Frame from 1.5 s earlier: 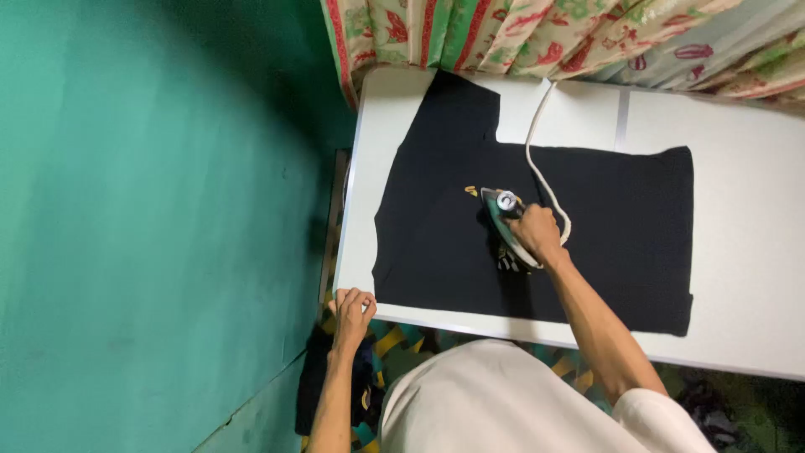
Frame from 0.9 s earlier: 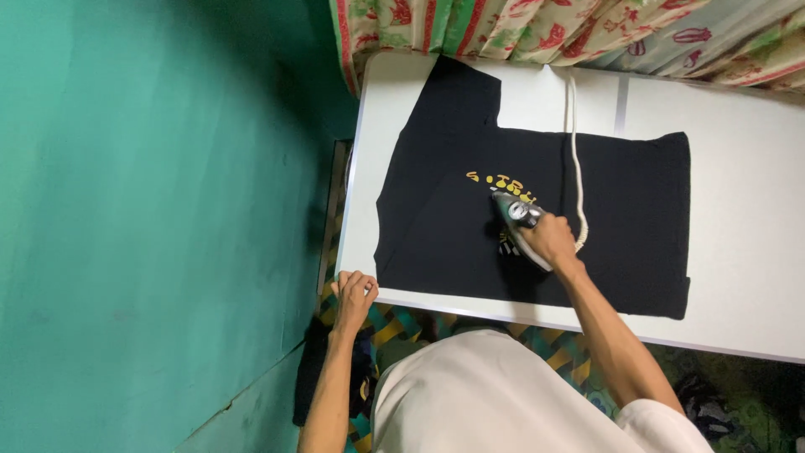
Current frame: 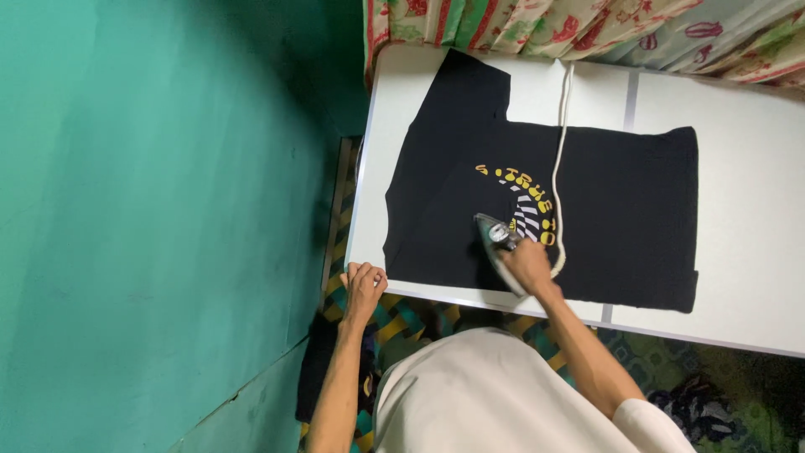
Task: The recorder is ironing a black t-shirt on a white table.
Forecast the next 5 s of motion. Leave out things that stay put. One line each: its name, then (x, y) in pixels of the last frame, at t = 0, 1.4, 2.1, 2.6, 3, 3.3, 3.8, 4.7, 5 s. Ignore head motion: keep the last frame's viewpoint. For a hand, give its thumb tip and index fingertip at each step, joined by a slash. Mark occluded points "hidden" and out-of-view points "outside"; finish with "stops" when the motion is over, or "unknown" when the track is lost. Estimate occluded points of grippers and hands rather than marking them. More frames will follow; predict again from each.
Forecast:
green and silver clothes iron: (501, 248) (490, 185) (500, 208) (518, 214) (453, 268) (520, 264) (518, 264) (625, 267) (701, 268)
left hand: (384, 278)/(383, 281) (385, 276)/(384, 276) (383, 275)/(383, 276) (382, 280)/(382, 282) (383, 278)/(381, 279) (382, 275)/(380, 277) (461, 276)/(450, 245) (551, 278)/(539, 248) (548, 276)/(532, 247)
right hand: (495, 255)/(506, 256) (484, 190)/(501, 189) (496, 218)/(510, 217) (513, 213)/(531, 216) (458, 287)/(469, 277) (518, 272)/(527, 271) (515, 272)/(527, 272) (623, 274)/(626, 276) (698, 267)/(706, 275)

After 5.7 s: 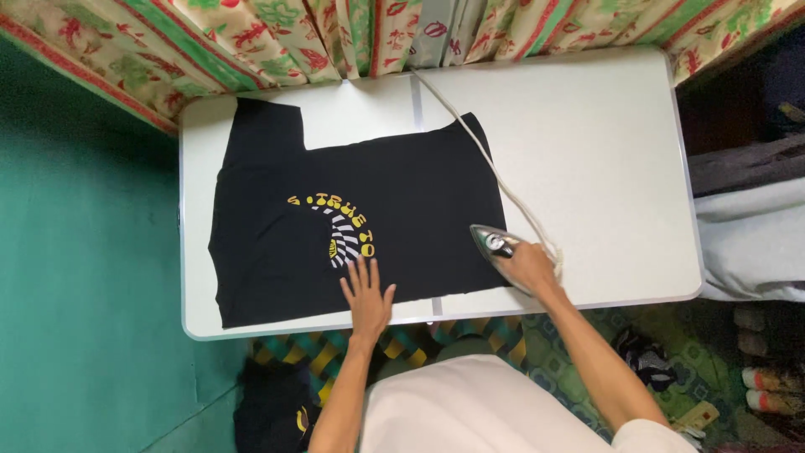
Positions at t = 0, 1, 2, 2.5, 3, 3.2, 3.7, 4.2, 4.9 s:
green and silver clothes iron: (503, 253) (305, 317) (303, 308) (295, 291) (286, 281) (307, 244) (298, 225) (309, 238) (310, 269)
left hand: (395, 285)/(375, 260) (234, 330)/(228, 327) (234, 336)/(229, 339) (228, 341)/(222, 345) stops
right hand: (492, 260)/(506, 260) (299, 332)/(318, 320) (297, 324)/(319, 317) (264, 338)/(281, 327) (287, 294)/(305, 282) (302, 248)/(322, 241) (297, 230)/(315, 221) (308, 250)/(328, 242) (308, 277)/(329, 271)

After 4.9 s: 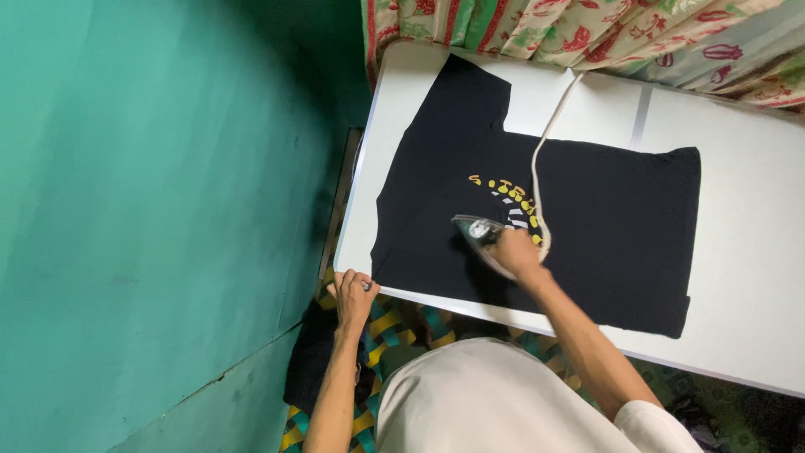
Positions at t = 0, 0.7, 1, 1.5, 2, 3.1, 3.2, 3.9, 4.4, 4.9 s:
green and silver clothes iron: (485, 242) (433, 273) (496, 268) (509, 274) (526, 277) (711, 293) (712, 293) (666, 289) (436, 285) (463, 271)
left hand: (374, 284)/(369, 285) (375, 282)/(369, 283) (378, 283)/(376, 268) (433, 289)/(419, 255) (482, 284)/(455, 251) (498, 278)/(468, 252) (504, 277)/(474, 251) (404, 284)/(395, 269) (382, 284)/(376, 286) (383, 286)/(377, 289)
right hand: (485, 250)/(502, 249) (437, 288)/(450, 282) (487, 269)/(507, 274) (504, 274)/(516, 278) (525, 289)/(535, 288) (706, 291)/(716, 302) (703, 292)/(713, 301) (662, 294)/(672, 299) (440, 299)/(452, 292) (456, 277)/(475, 274)

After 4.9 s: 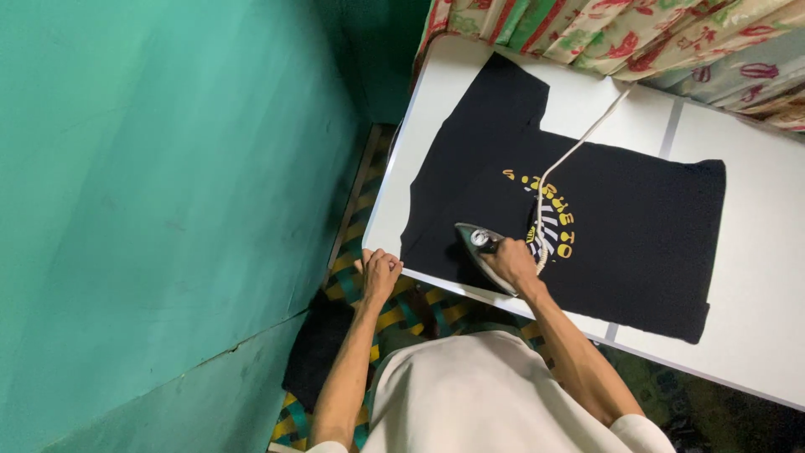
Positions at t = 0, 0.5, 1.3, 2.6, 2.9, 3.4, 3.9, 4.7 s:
green and silver clothes iron: (485, 253) (485, 230) (498, 190) (498, 231) (446, 262) (487, 246) (468, 249) (477, 231)
right hand: (479, 258)/(497, 258) (485, 238)/(501, 234) (497, 201)/(516, 196) (499, 244)/(516, 243) (449, 279)/(461, 270) (480, 254)/(495, 255) (465, 255)/(482, 256) (472, 240)/(489, 240)

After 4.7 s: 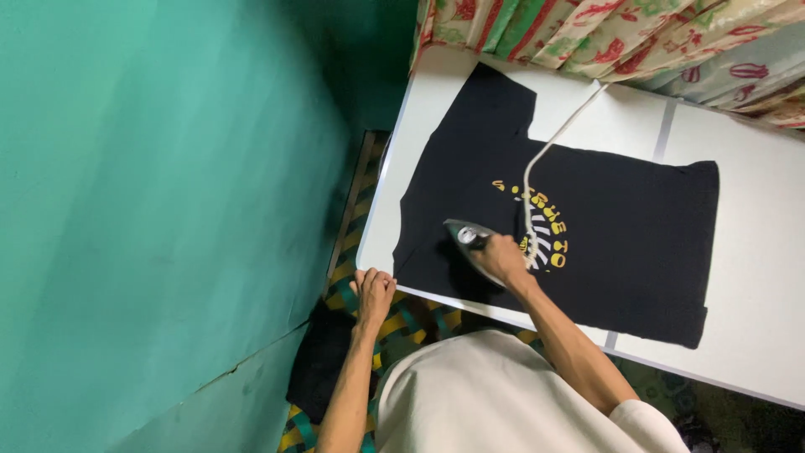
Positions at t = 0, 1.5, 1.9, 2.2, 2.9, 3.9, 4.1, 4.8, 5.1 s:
green and silver clothes iron: (475, 247) (487, 242) (520, 226) (443, 279) (518, 268) (606, 288) (664, 291) (691, 295) (689, 298)
left hand: (396, 280)/(391, 283) (394, 281)/(388, 284) (393, 278)/(389, 281) (392, 278)/(388, 281) (417, 275)/(421, 264) (513, 285)/(486, 253) (514, 283)/(481, 253) (570, 299)/(557, 268) (593, 304)/(586, 272)
right hand: (471, 256)/(488, 255) (490, 251)/(496, 248) (513, 233)/(531, 234) (442, 293)/(459, 285) (511, 276)/(525, 277) (606, 298)/(611, 297) (659, 294)/(665, 296) (691, 301)/(697, 304) (690, 308)/(687, 306)

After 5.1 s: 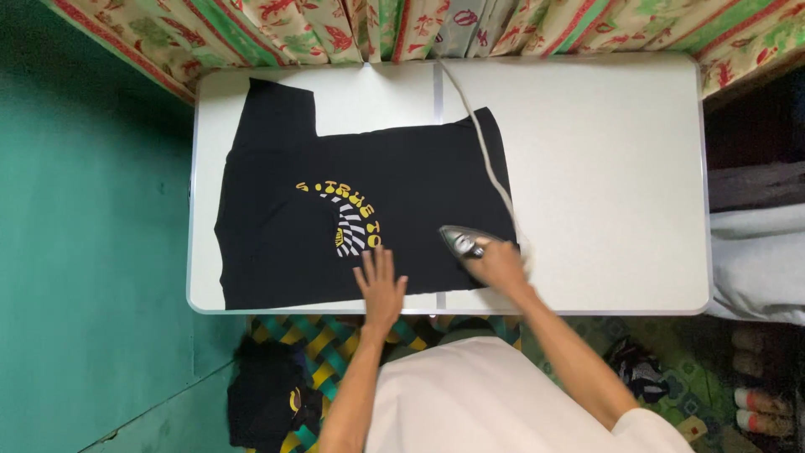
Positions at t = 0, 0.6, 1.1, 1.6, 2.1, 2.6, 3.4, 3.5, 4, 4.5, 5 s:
green and silver clothes iron: (469, 249) (513, 248) (332, 287) (303, 279) (278, 290) (278, 280) (289, 238) (285, 247) (283, 248) (281, 278) (263, 299)
left hand: (406, 277)/(389, 250) (336, 290)/(316, 269) (241, 308)/(230, 304) (245, 310)/(240, 314) (246, 312)/(242, 315) (245, 311)/(240, 315) (243, 313)/(236, 317) stops
right hand: (467, 259)/(474, 256) (507, 253)/(523, 251) (331, 300)/(350, 289) (299, 286)/(320, 281) (278, 300)/(299, 292) (275, 287)/(294, 286) (288, 251)/(307, 243) (287, 256)/(303, 247) (289, 262)/(306, 254) (285, 291)/(303, 281) (273, 293)/(280, 305)

